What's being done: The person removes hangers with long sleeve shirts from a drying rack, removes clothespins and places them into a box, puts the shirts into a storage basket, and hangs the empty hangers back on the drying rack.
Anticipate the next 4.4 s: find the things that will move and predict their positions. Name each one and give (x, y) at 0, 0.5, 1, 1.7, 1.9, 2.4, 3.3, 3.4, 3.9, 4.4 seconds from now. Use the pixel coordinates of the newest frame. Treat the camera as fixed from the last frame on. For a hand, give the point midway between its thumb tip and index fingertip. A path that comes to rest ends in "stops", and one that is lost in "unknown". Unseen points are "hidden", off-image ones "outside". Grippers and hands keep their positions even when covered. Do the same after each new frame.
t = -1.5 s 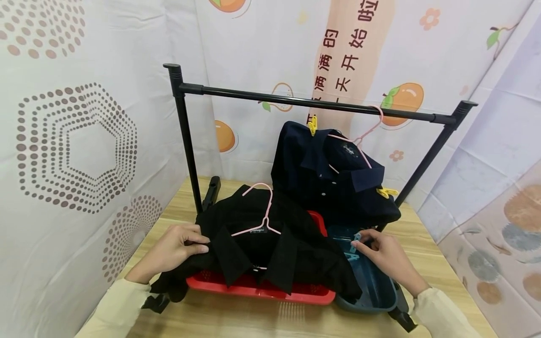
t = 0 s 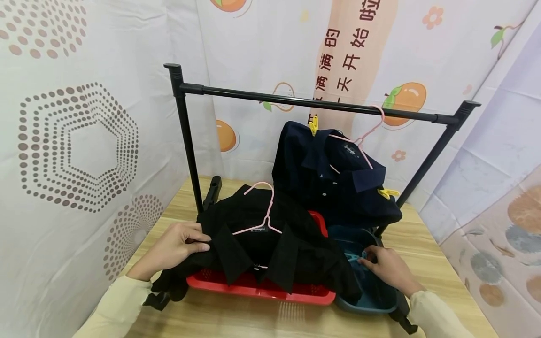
pink wire hanger: (267, 223) (267, 223) (267, 223) (267, 223) (267, 223) (267, 223) (265, 220) (266, 220) (256, 223) (252, 221)
left hand: (208, 248) (207, 249) (207, 248) (207, 248) (207, 248) (206, 248) (208, 246) (209, 244) (220, 243) (235, 236)
right hand: (362, 262) (362, 267) (362, 268) (351, 246) (343, 247) (329, 264) (339, 267) (340, 266) (334, 263) (326, 258)

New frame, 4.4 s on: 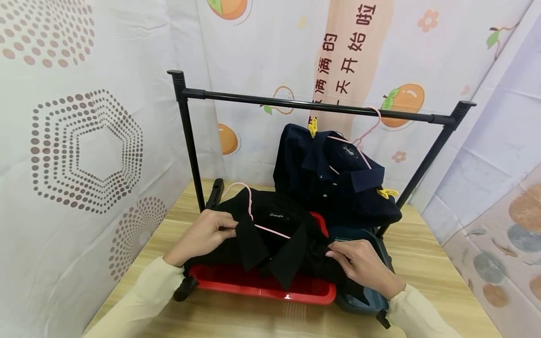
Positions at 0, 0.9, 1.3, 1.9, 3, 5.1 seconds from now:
pink wire hanger: (253, 222) (247, 225) (232, 220) (231, 222) stops
left hand: (236, 236) (228, 235) (215, 227) (217, 230) (221, 228) (220, 233)
right hand: (326, 257) (324, 255) (338, 248) (324, 244) (318, 248) unknown

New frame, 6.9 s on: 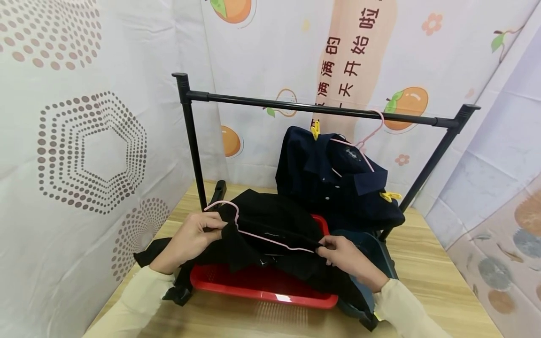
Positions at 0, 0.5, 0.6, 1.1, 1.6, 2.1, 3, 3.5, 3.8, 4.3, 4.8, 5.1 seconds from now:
pink wire hanger: (242, 232) (240, 226) (241, 226) (241, 224) (242, 224) (246, 227) (248, 225) (257, 213) (269, 209) (283, 206) (298, 205) (303, 206)
right hand: (316, 253) (315, 251) (316, 250) (321, 245) (307, 249) (308, 251) (306, 251) (325, 245) (337, 242) (353, 241) (364, 244) (369, 247)

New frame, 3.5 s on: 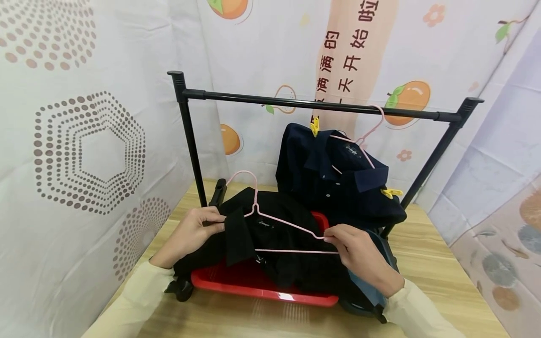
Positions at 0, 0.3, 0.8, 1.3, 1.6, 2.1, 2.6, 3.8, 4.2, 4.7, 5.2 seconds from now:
pink wire hanger: (256, 211) (269, 207) (283, 204) (298, 202) (303, 204) (317, 197) (314, 199) (337, 191) (335, 181) (320, 152) (304, 127)
left hand: (226, 227) (225, 228) (223, 228) (219, 226) (217, 227) (212, 234) (208, 241) (200, 250) stops
right hand: (325, 243) (337, 240) (353, 239) (365, 241) (370, 244) (378, 245) (375, 245) (394, 245) (391, 235) (379, 209) (359, 184)

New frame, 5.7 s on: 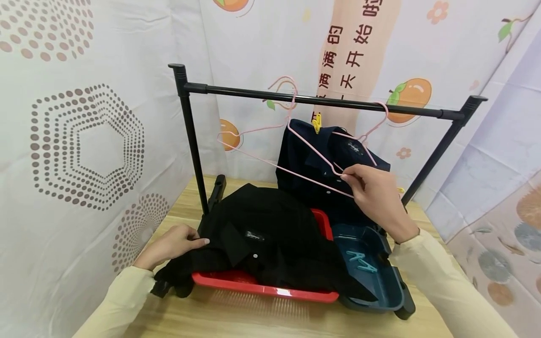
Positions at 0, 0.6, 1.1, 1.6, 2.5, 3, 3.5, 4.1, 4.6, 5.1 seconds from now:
pink wire hanger: (287, 126) (274, 136) (269, 135) stops
left hand: (198, 247) (198, 248) (192, 245) (192, 251) (213, 233) (232, 274) (213, 250) (224, 267) (213, 216) (217, 212)
right hand: (344, 178) (327, 188) (326, 231) (340, 276) (330, 242) (298, 281) (306, 268) (301, 272) (303, 222) (300, 209)

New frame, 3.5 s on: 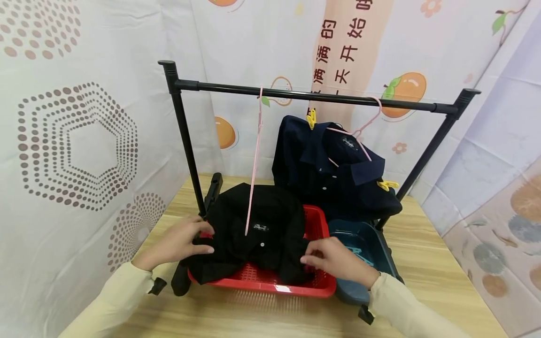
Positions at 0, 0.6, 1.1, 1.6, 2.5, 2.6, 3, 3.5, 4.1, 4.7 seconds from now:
black long sleeve shirt: (256, 236) (256, 235) (259, 234) (258, 232) (261, 219) (260, 221) (262, 230) stops
left hand: (209, 248) (220, 265) (209, 214) (213, 210) (213, 185) (217, 193) (213, 249) (213, 259) (224, 214) (214, 206)
right hand: (302, 265) (297, 268) (299, 218) (297, 205) (310, 188) (311, 190) (312, 242) (311, 266) (299, 214) (303, 208)

